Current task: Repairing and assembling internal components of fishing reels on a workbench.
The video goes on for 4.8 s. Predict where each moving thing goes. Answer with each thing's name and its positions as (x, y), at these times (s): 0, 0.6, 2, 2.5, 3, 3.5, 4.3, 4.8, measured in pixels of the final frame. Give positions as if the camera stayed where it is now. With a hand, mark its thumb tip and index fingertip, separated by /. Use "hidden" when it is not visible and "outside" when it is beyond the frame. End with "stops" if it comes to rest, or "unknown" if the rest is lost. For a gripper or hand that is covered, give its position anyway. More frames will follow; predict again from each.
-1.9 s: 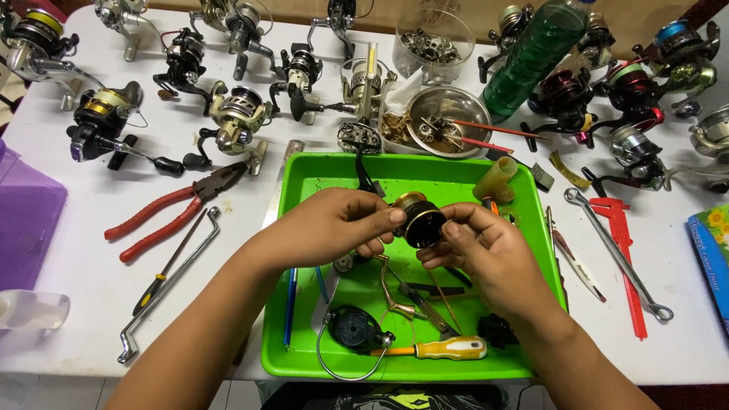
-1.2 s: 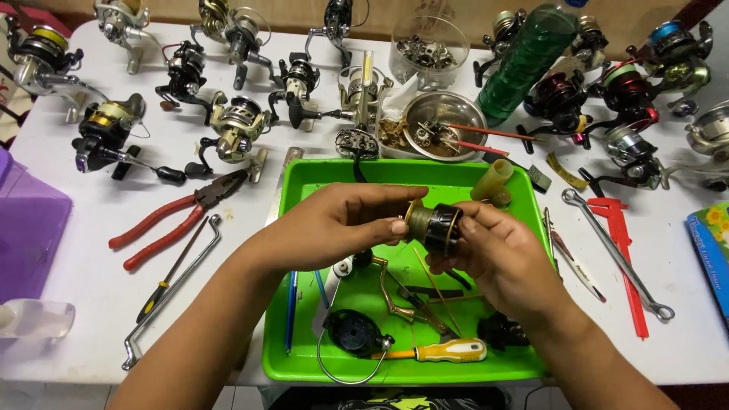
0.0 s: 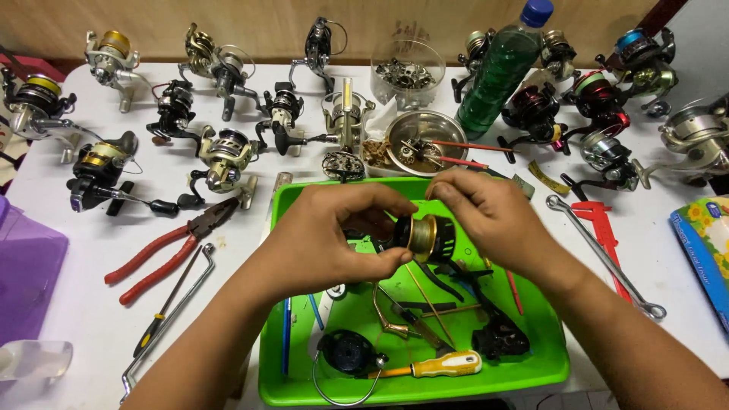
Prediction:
black and gold reel spool: (425, 238) (433, 256) (422, 239) (405, 225) (398, 234) (394, 228) (389, 229) (384, 229)
left hand: (403, 258)/(411, 215) (409, 279)/(422, 236) (398, 244)/(402, 217) (393, 244)/(391, 217) (390, 233)/(409, 208) (396, 232)/(415, 206) (389, 241)/(418, 217) (379, 237)/(407, 216)
right hand: (438, 189)/(428, 196) (437, 250)/(423, 228) (435, 213)/(418, 213) (419, 227)/(415, 225) (416, 233)/(406, 229) (412, 223)/(403, 219) (402, 235)/(400, 235) (393, 231)/(396, 233)

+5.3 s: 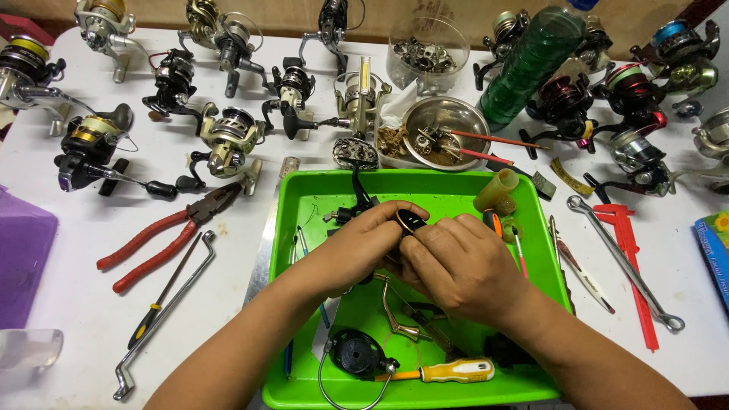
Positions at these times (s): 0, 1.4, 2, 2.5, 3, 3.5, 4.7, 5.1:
black and gold reel spool: (407, 230) (318, 264) (316, 324) (313, 317) stops
black reel body housing: (359, 205) (359, 205) (359, 205) (359, 205) (358, 211) (374, 190) (407, 155) (340, 206)
left hand: (394, 230)/(425, 211) (322, 289)/(305, 260) (324, 345)/(308, 315) (357, 206)/(342, 191) (348, 229)/(349, 203) (366, 216)/(347, 183) (416, 195)/(423, 142) (344, 239)/(351, 203)
right hand: (403, 248)/(409, 243) (481, 256)/(478, 212) (538, 246)/(535, 205) (470, 254)/(469, 235) (452, 240)/(445, 219) (455, 238)/(448, 212) (466, 163)/(439, 151) (538, 196)/(533, 168)

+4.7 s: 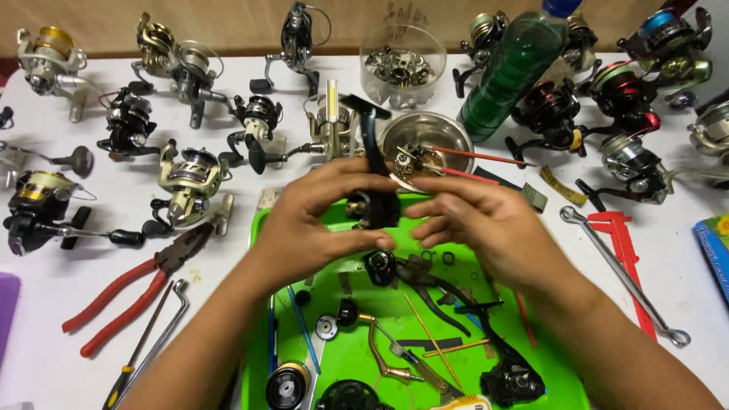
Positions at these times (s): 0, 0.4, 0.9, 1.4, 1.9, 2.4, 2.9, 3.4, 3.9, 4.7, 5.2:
black reel body housing: (375, 203) (313, 250) (325, 243) (326, 243) (327, 242) (320, 208) stops
small metal ring bushing: (448, 259) (448, 259) (448, 259) (448, 259) (445, 248) (440, 233) (429, 228) (425, 228) (424, 227) (429, 229) (425, 235)
left hand: (389, 245)/(392, 187) (321, 285)/(325, 244) (334, 272)/(337, 238) (325, 272)/(330, 236) (321, 272)/(328, 237) (394, 249)/(399, 228) (432, 238)/(433, 215) (420, 233)/(418, 214) (421, 231)/(423, 218) (420, 230)/(428, 227) (419, 240)/(426, 224)
right hand: (443, 203)/(415, 185) (524, 232)/(517, 199) (467, 293)/(461, 273) (449, 297)/(446, 285) (454, 264)/(437, 241) (442, 240)/(437, 224) (440, 237)/(437, 221) (435, 239)/(433, 221) (437, 238)/(435, 220) (439, 232)/(435, 222) (436, 236)/(430, 229)

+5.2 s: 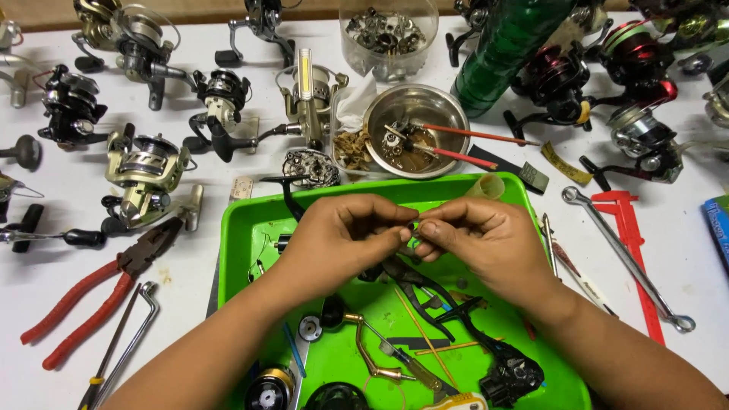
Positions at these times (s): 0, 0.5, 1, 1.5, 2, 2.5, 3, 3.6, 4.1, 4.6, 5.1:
small metal ring bushing: (415, 227) (409, 228) (388, 194) (383, 183) (382, 183) (385, 185) (388, 185) (395, 207) (395, 212) (393, 195) (389, 187)
small dark sandpaper strip: (408, 253) (408, 253) (405, 251) (407, 233) (403, 254) (431, 181) (404, 176) (398, 185) (394, 188) (399, 183) (413, 173)
left hand: (408, 235)/(415, 216) (398, 237)/(413, 218) (386, 200)/(392, 183) (381, 192)/(384, 175) (381, 196)/(383, 171) (380, 198)/(384, 172) (383, 196)/(382, 172) (387, 218)/(391, 185) (383, 219)/(392, 181) (391, 206)/(393, 182) (380, 194)/(382, 179)
right hand: (427, 228)/(420, 220) (421, 233)/(418, 225) (413, 259)/(408, 242) (418, 238)/(415, 230) (414, 253)/(406, 256) (434, 195)/(430, 179) (411, 193)/(409, 162) (403, 197)/(396, 196) (401, 197)/(396, 202) (407, 191)/(405, 186) (419, 188)/(419, 172)

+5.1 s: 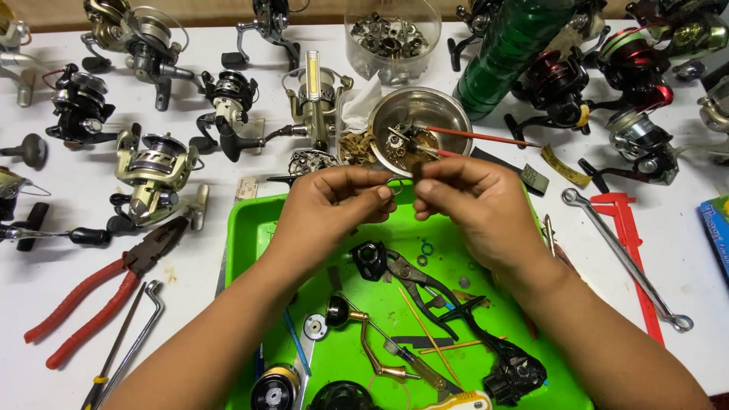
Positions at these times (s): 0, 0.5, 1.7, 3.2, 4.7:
small metal ring bushing: (394, 187) (395, 206) (396, 213) (390, 188) (393, 205)
small dark sandpaper strip: (417, 173) (400, 190) (398, 192) (413, 169) (393, 189)
left hand: (386, 193)/(386, 180) (387, 202)/(392, 187) (389, 207)/(393, 193) (384, 195)/(384, 180) (388, 208)/(386, 190)
right hand: (423, 188)/(423, 172) (408, 205)/(401, 193) (403, 206)/(393, 208) (413, 184)/(415, 179) (404, 199)/(400, 192)

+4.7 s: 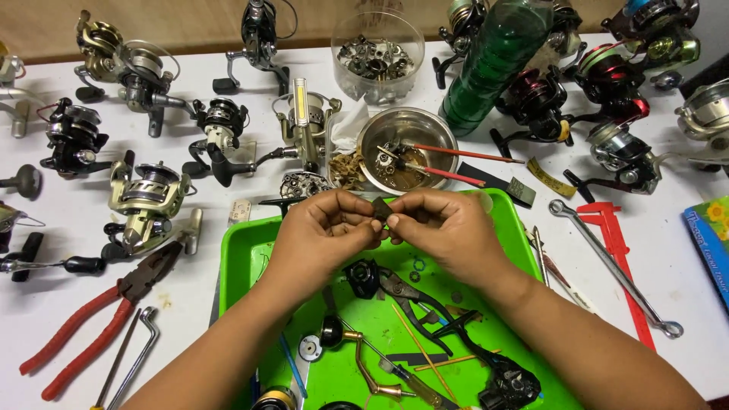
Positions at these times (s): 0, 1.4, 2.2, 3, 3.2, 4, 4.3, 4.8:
small metal ring bushing: (383, 225) (383, 220) (383, 224) (381, 216) (380, 213) (382, 205) (382, 209) (377, 219)
left hand: (377, 229)/(376, 211) (381, 230)/(380, 210) (379, 231)/(381, 211) (378, 221)/(375, 215) (373, 213)/(371, 211) (375, 211)/(373, 203) (375, 210)/(376, 205) (369, 209)/(377, 213)
right hand: (393, 219)/(388, 212) (394, 215)/(387, 213) (395, 222)/(392, 216) (392, 229)/(389, 216) (386, 233)/(385, 208) (400, 208)/(393, 187) (389, 221)/(390, 203) (384, 226)/(388, 212)

